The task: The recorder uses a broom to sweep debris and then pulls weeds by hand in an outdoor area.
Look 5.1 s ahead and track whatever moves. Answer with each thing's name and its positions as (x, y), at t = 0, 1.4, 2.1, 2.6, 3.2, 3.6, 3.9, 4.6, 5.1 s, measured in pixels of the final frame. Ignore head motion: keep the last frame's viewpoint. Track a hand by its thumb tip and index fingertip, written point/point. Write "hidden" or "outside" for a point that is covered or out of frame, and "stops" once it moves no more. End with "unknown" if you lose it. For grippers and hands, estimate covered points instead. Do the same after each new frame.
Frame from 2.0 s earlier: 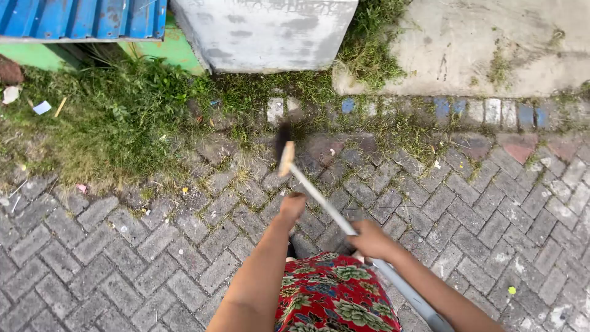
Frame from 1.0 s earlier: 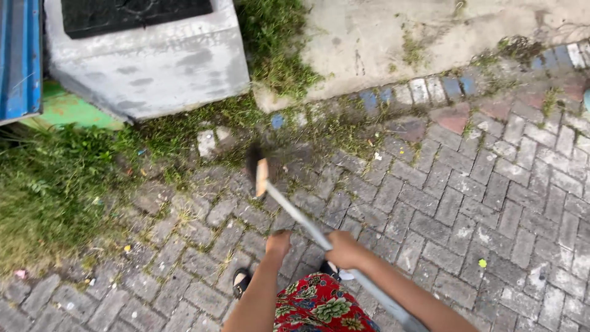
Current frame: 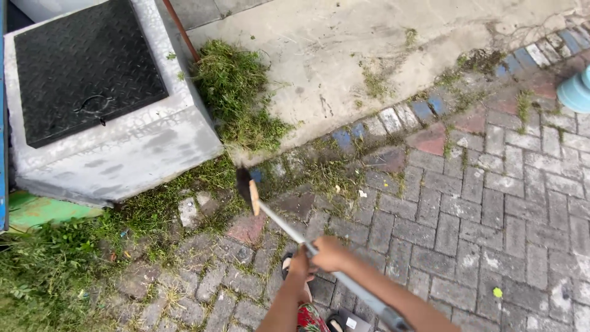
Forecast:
broom with gray handle and black bristles: (300, 240) (347, 174) (331, 156) (313, 113) (363, 69) (428, 54) (449, 60) (433, 109) (477, 132)
left hand: (303, 244)/(311, 248) (347, 183)/(344, 188) (326, 157)/(335, 161) (316, 109)/(327, 114) (361, 70)/(371, 75) (407, 66)/(409, 75) (420, 64)/(422, 70) (426, 135)/(414, 137) (471, 162)/(459, 166)
right hand: (315, 259)/(313, 254) (359, 182)/(359, 186) (354, 149)/(356, 151) (335, 118)/(333, 119) (389, 78)/(384, 78) (452, 60)/(438, 63) (472, 64)/(452, 60) (461, 110)/(443, 108) (514, 126)/(505, 128)

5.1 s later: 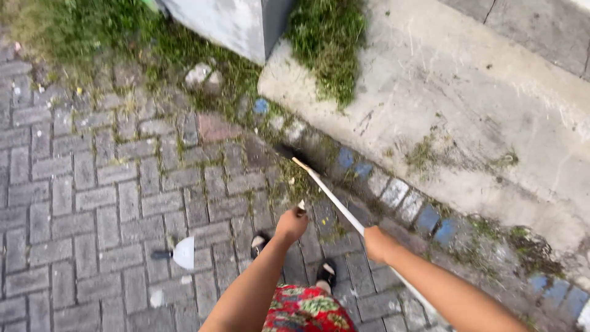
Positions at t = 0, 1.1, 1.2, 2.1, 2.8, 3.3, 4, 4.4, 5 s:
broom with gray handle and black bristles: (350, 218) (374, 203) (358, 211) (352, 219) (359, 238) (363, 240) (352, 236) (352, 243) (332, 317)
left hand: (306, 218)/(304, 214) (336, 243)/(330, 240) (331, 244)/(325, 241) (332, 220)/(325, 215) (325, 233)/(321, 228) (334, 246)/(326, 240) (340, 255)/(334, 247) (308, 274)/(303, 267) (287, 307)/(286, 300)
right hand: (373, 248)/(370, 244) (399, 235)/(398, 232) (375, 241)/(374, 234) (369, 247)/(370, 238) (369, 266)/(371, 255) (371, 260)/(373, 260) (359, 256)/(356, 254) (367, 278)/(364, 270) outside

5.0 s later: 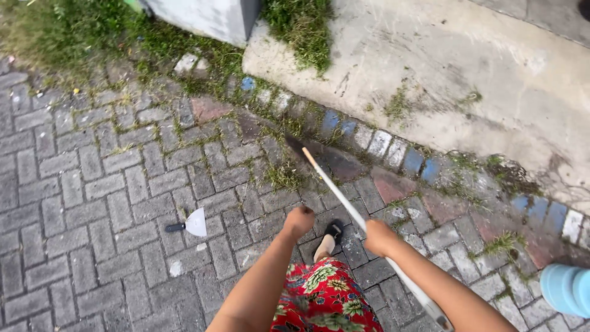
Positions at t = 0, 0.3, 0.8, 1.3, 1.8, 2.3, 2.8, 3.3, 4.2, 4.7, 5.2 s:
broom with gray handle and black bristles: (352, 210) (389, 205) (382, 194) (377, 172) (359, 124) (329, 145) (328, 143) (334, 103) (297, 77) (289, 92) (281, 101)
left hand: (313, 215)/(310, 213) (326, 214)/(322, 210) (336, 185)/(333, 185) (340, 170)/(335, 168) (309, 149)/(308, 148) (272, 139)/(273, 141) (275, 134)/(274, 135) (298, 115)/(297, 116) (257, 101)/(257, 102) (261, 99)/(261, 102) (256, 96)/(256, 99)
right hand: (368, 242)/(370, 233) (389, 224)/(391, 221) (396, 213)/(393, 207) (387, 195)/(387, 192) (363, 144)/(364, 142) (350, 166)/(344, 159) (343, 159)/(344, 160) (348, 116)/(347, 116) (302, 87)/(305, 89) (311, 107)/(308, 102) (295, 111)/(295, 112)

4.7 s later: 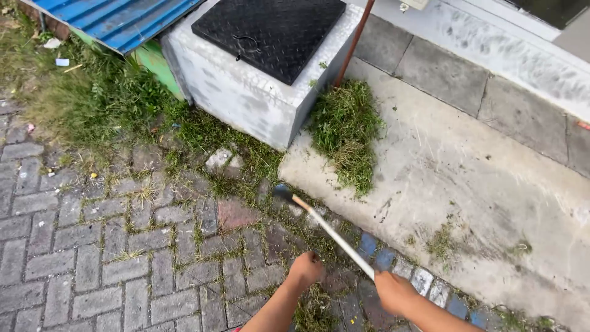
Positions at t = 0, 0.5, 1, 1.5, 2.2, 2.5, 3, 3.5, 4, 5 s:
broom with gray handle and black bristles: (355, 255) (343, 262) (318, 218) (331, 256) (306, 230) (319, 225) (303, 252) (288, 285) (279, 285) (312, 248)
left hand: (321, 263)/(317, 258) (315, 261)/(312, 256) (293, 269)/(291, 265) (296, 264)/(293, 259) (290, 270)/(286, 265) (286, 266)/(278, 260) (280, 269)/(275, 265) (280, 272)/(275, 268) (260, 290)/(263, 285) (264, 269)/(263, 275)
right hand: (387, 292)/(380, 277) (362, 286)/(361, 283) (328, 240)/(329, 238) (369, 283)/(352, 261) (319, 243)/(319, 237) (355, 250)/(339, 229) (327, 270)/(323, 259) (310, 308)/(301, 296) (288, 301)/(291, 297) (318, 265)/(322, 261)

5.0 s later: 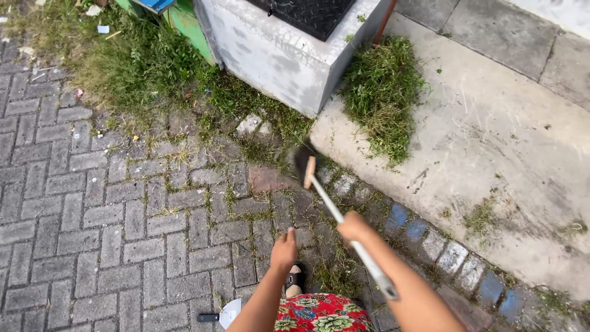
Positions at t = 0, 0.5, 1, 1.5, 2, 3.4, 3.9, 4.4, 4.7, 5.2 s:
broom with gray handle and black bristles: (336, 213) (308, 227) (385, 277) outside outside outside outside (458, 247) (467, 278) (481, 247)
left hand: (290, 228)/(287, 236) (316, 229)/(314, 231) (328, 240)/(324, 238) outside outside outside (401, 325)/(389, 307) (422, 309)/(412, 297) (424, 295)/(413, 286) (427, 297)/(415, 288)
right hand: (342, 229)/(345, 227) (319, 242)/(319, 246) (389, 288)/(390, 291) outside outside outside outside (479, 276)/(475, 262) (516, 307)/(505, 298) (511, 273)/(503, 265)

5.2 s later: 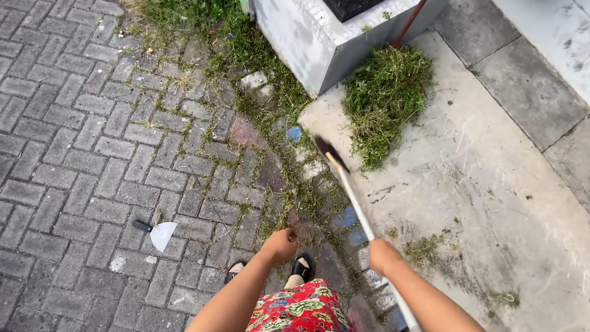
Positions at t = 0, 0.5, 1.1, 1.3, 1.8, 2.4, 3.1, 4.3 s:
broom with gray handle and black bristles: (367, 230) (372, 237) (362, 251) (360, 220) (353, 261) (332, 271) (321, 266) (328, 240)
left hand: (296, 243)/(294, 236) (292, 232)/(289, 227) (292, 234)/(288, 230) (287, 239)/(285, 236) (280, 240)/(279, 236) (282, 238)/(281, 235) (278, 249)/(277, 246) (332, 287)/(329, 245)
right hand: (378, 258)/(378, 252) (397, 274)/(391, 256) (385, 283)/(377, 268) (374, 250)/(373, 240) (374, 289)/(369, 283) (346, 299)/(346, 294) (329, 296)/(331, 289) (331, 269)/(332, 262)

